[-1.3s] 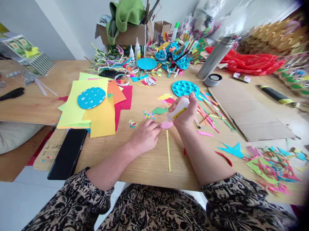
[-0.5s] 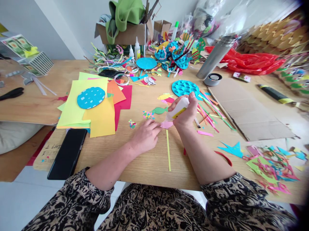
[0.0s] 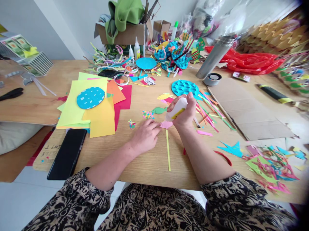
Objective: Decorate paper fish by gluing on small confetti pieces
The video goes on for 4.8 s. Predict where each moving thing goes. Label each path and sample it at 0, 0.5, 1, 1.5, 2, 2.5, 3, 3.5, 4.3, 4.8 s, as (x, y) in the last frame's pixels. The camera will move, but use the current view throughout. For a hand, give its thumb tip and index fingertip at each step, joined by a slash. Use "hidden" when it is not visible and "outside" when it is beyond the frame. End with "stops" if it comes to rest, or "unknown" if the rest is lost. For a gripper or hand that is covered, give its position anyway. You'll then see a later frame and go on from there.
white glue bottle with yellow label: (178, 108) (177, 109) (176, 110) (175, 111) (185, 107) (181, 108) (180, 108) stops
right hand: (191, 92)/(179, 103) (191, 92)/(178, 104) (189, 93)/(175, 105) (185, 93)/(173, 106) (204, 87)/(183, 101) (198, 90)/(181, 102) (197, 92)/(178, 104) (195, 91)/(179, 104) (192, 92)/(177, 104) (190, 92)/(177, 103)

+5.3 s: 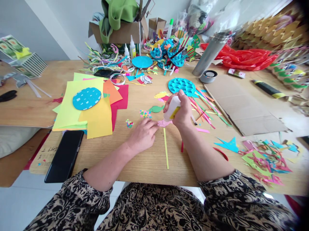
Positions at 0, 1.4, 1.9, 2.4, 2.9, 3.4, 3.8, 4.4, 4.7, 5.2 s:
white glue bottle with yellow label: (173, 108) (178, 105) (177, 106) (177, 106) (180, 107) (183, 104) (182, 104) (181, 106) (184, 104) (180, 105)
right hand: (185, 90)/(171, 103) (193, 88)/(176, 101) (190, 88)/(174, 99) (189, 89)/(172, 101) (193, 84)/(177, 100) (201, 87)/(181, 99) (202, 88)/(179, 99) (195, 86)/(177, 100) (202, 87)/(182, 99) (193, 87)/(179, 100)

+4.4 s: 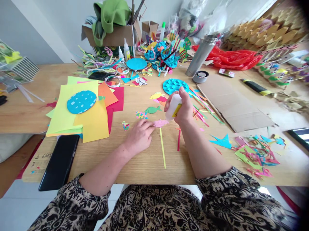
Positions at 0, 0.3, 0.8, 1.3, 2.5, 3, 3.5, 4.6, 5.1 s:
white glue bottle with yellow label: (174, 106) (177, 104) (174, 105) (182, 103) (191, 104) (188, 101) (176, 92) (168, 95) (164, 97)
left hand: (148, 134)/(158, 128) (148, 133)/(158, 128) (147, 133)/(157, 128) (148, 133)/(157, 128) (146, 132)/(158, 127) (142, 126)/(152, 123) (148, 121)/(150, 112) (153, 123)/(153, 116) (152, 123)/(153, 116)
right hand: (187, 87)/(171, 101) (193, 87)/(175, 100) (185, 87)/(173, 101) (198, 83)/(184, 94) (202, 97)/(194, 96) (203, 94)/(193, 94) (190, 83)/(184, 86) (166, 90)/(173, 88) (160, 94)/(167, 90)

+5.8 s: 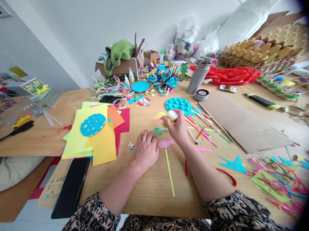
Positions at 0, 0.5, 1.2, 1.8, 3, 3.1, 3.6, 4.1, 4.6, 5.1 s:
white glue bottle with yellow label: (169, 118) (169, 119) (172, 117) (177, 117) (182, 116) (182, 116) (183, 120) (182, 123) (180, 125) (179, 125)
right hand: (163, 117)/(170, 112) (162, 118)/(169, 113) (172, 112)/(178, 111) (186, 109)/(184, 113) (193, 112)/(192, 112) (192, 112)/(192, 112) (188, 116)/(190, 116) (186, 116)/(188, 118) (180, 119)/(186, 120) (176, 122)/(184, 119)

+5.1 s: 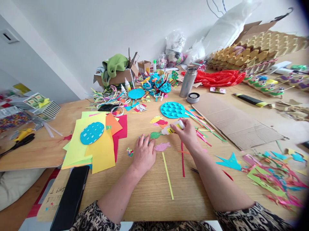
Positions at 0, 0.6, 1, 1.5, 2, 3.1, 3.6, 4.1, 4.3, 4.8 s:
yellow paper fish: (155, 119) (155, 119) (155, 119) (155, 119) (155, 119) (156, 119) (155, 120) (143, 123) stops
left hand: (154, 147)/(155, 140) (153, 147)/(155, 140) (153, 147)/(155, 140) (153, 147)/(155, 140) (153, 147)/(155, 139) (155, 121)/(153, 119) (154, 116)/(152, 115) (147, 116)/(146, 112) (155, 120)/(157, 117) (162, 125)/(163, 122)
right hand: (170, 125)/(178, 122) (171, 124)/(179, 119) (181, 117)/(182, 119) stops

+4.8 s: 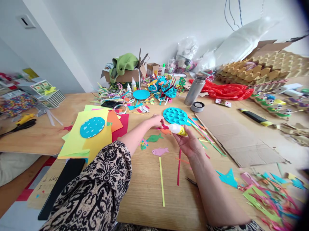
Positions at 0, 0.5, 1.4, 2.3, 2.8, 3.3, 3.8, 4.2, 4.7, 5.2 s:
white glue bottle with yellow label: (177, 130) (177, 130) (176, 130) (177, 129) (175, 131) (176, 130) (176, 129) (176, 126) (179, 118) (175, 127)
red paper fish: (165, 127) (162, 126) (143, 132) (145, 168) stops
left hand: (163, 129)/(164, 126) (163, 128)/(164, 123) (143, 132)/(146, 127) (145, 156)/(147, 157) (141, 166)/(143, 167) (146, 154)/(148, 153) (151, 148)/(151, 146) (151, 147)/(151, 146) (152, 146)/(151, 144) (145, 166)/(147, 165)
right hand: (183, 125)/(183, 125) (183, 125)/(183, 125) (182, 125)/(183, 126) (184, 126)/(183, 125) (180, 126)/(180, 126) (180, 126)/(181, 126) (181, 125)/(181, 126) (182, 123)/(180, 123) (186, 113)/(182, 113) (182, 121)/(179, 121)

